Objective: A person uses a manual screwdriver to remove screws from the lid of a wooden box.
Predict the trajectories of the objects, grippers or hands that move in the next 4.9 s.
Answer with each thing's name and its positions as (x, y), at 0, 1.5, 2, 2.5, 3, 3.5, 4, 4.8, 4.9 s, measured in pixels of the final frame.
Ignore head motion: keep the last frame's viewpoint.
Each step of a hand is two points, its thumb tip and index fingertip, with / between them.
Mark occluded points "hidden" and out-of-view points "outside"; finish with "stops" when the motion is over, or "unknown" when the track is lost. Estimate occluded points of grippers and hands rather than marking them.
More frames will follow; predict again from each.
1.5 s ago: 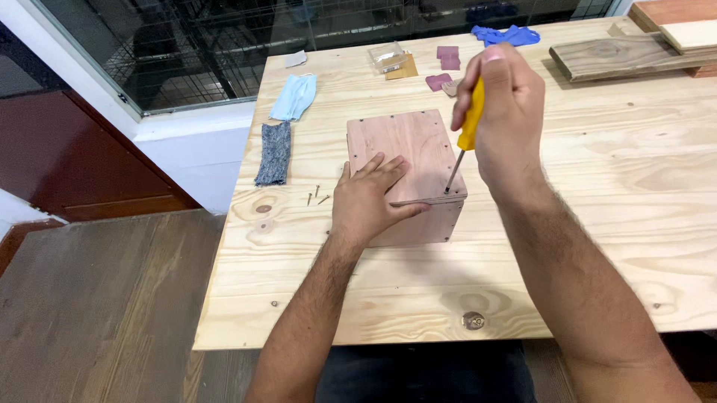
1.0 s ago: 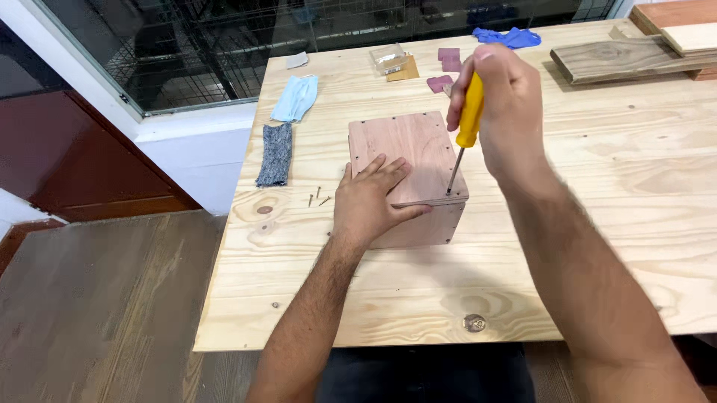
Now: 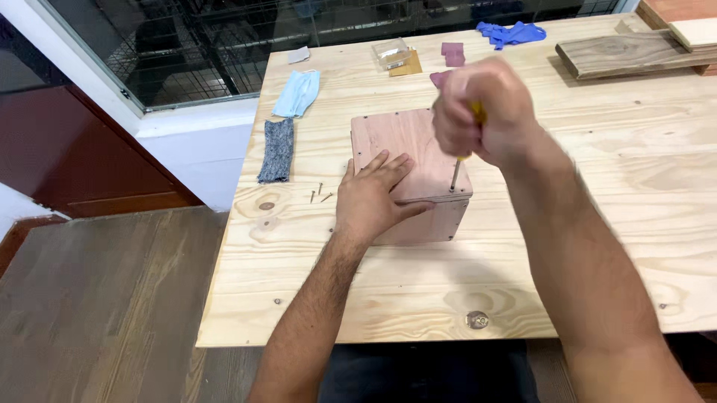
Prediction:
right hand: (459, 97)/(480, 117) (478, 42)/(474, 86) (491, 63)/(497, 93) (487, 53)/(480, 89) (479, 75)/(494, 101) (481, 63)/(473, 87) (495, 61)/(506, 91) (474, 47)/(458, 75) (485, 54)/(477, 79)

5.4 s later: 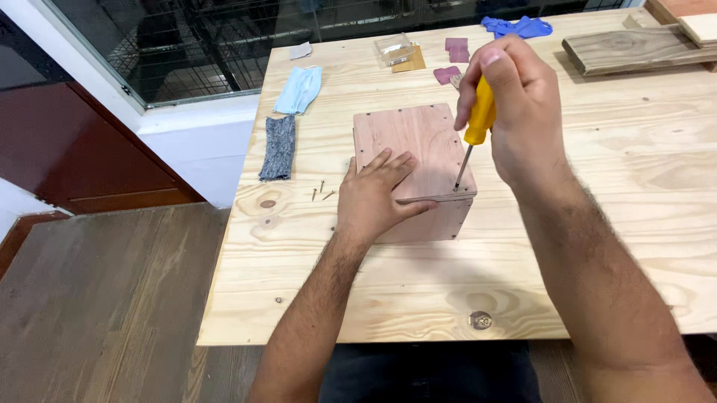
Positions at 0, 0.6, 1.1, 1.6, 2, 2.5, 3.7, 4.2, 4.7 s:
right hand: (487, 52)/(472, 78) (511, 58)/(503, 84) (513, 53)/(491, 87) (512, 37)/(484, 89) (516, 33)/(485, 78) (525, 21)/(498, 73) (478, 40)/(514, 89) (480, 59)/(518, 93) (457, 54)/(481, 95)

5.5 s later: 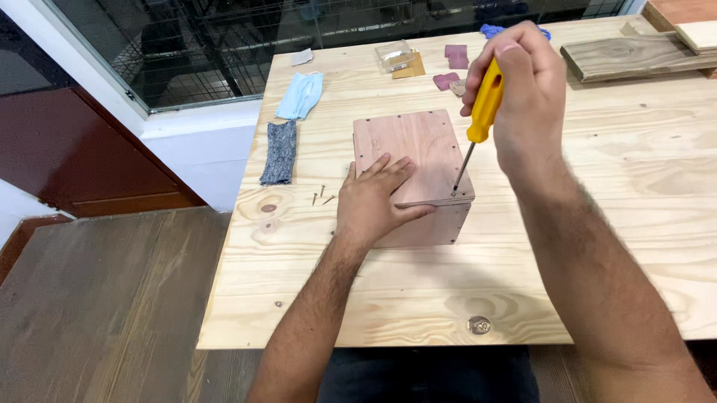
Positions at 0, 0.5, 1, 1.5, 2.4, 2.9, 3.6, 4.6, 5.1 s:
left hand: (432, 210)/(414, 168) (434, 209)/(414, 168) (432, 208)/(411, 166) (433, 208)/(413, 167) (434, 208)/(413, 168) (433, 209)/(413, 169) (441, 209)/(416, 173) (483, 131)/(497, 124) (482, 131)/(497, 127)
right hand: (503, 50)/(483, 67) (491, 48)/(468, 70) (511, 37)/(483, 71) (497, 44)/(484, 77) (485, 34)/(474, 72) (479, 43)/(473, 71) (484, 47)/(485, 80) (487, 84)/(467, 52) (500, 86)/(489, 41)

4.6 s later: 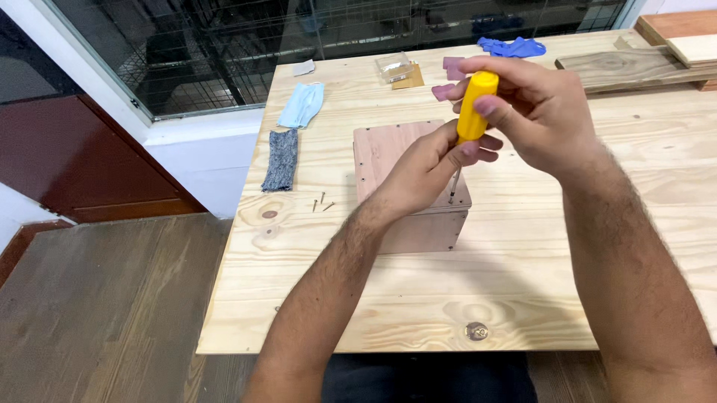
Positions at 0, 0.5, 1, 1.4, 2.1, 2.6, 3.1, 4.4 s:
yellow-handled screwdriver: (469, 130) (476, 132) (483, 138) (481, 133) (527, 118) (413, 149) (381, 150) (372, 167)
small metal screw: (451, 199) (451, 199) (451, 199) (451, 199) (436, 180) (326, 203) hidden hidden
left hand: (475, 141)/(489, 135) (475, 142)/(489, 138) (486, 155)/(488, 142) (481, 145)/(490, 129) (438, 177)/(435, 178) (327, 206)/(325, 208) (328, 183)/(328, 180) (394, 223)/(391, 196)
right hand: (477, 98)/(459, 69) (489, 100)/(478, 59) (517, 101)/(490, 53) (510, 104)/(493, 44) (542, 79)/(609, 13) (409, 131)/(426, 91) (372, 136)/(374, 89) (358, 86)/(386, 133)

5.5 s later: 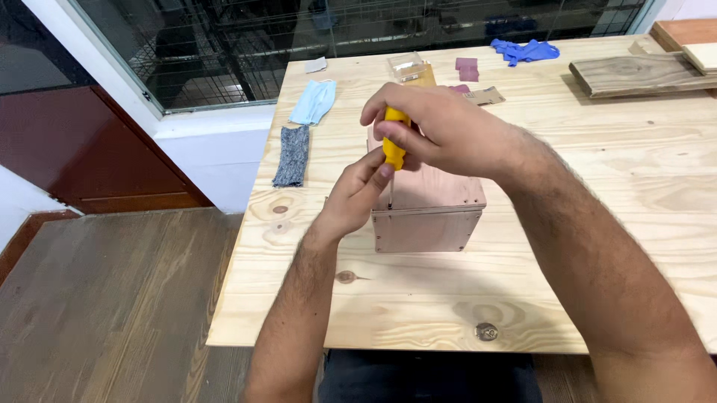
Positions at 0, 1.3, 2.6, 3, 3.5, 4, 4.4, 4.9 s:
yellow-handled screwdriver: (394, 154) (400, 142) (388, 138) (390, 140) (405, 145) (552, 171) (538, 224) (498, 219)
small metal screw: (390, 208) (390, 208) (390, 208) (390, 208) (389, 205) (349, 171) (336, 203) hidden
left hand: (390, 164)/(411, 158) (400, 159)/(390, 155) (396, 148)/(383, 148) (395, 149)/(389, 160) (388, 213)/(392, 200) (344, 177)/(345, 174) (335, 210)/(328, 207) (376, 205)/(379, 174)
right hand: (380, 126)/(371, 128) (376, 127)/(376, 84) (378, 107)/(372, 61) (397, 113)/(371, 77) (390, 153)/(391, 81) (562, 132)/(593, 102) (518, 197)/(519, 184) (474, 227)/(481, 195)

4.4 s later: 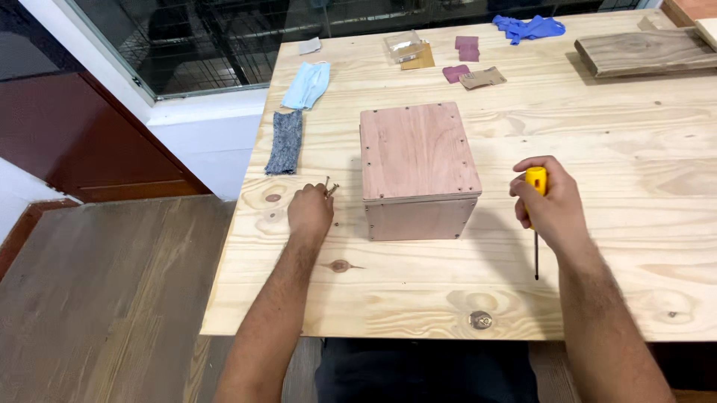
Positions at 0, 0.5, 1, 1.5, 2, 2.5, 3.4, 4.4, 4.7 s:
yellow-handled screwdriver: (537, 213) (495, 208) (496, 201) (504, 250) (503, 270) (504, 205) (517, 81) (477, 85) (487, 89)
wooden box: (418, 171) (422, 172) (422, 172) (412, 175) (418, 189) (414, 184) (420, 160) stops
left hand: (330, 199)/(323, 196) (367, 195)/(371, 162) (378, 179)/(355, 145) (388, 122)/(383, 106) (410, 128)/(414, 101) (400, 204)/(346, 154) (406, 170)/(364, 124) stops
right hand: (516, 185)/(517, 172) (470, 216)/(478, 183) (466, 200)/(475, 177) (464, 219)/(473, 191) (467, 236)/(464, 202) (477, 200)/(484, 169) outside/(544, 23) outside/(491, 42) (464, 21)/(525, 18)

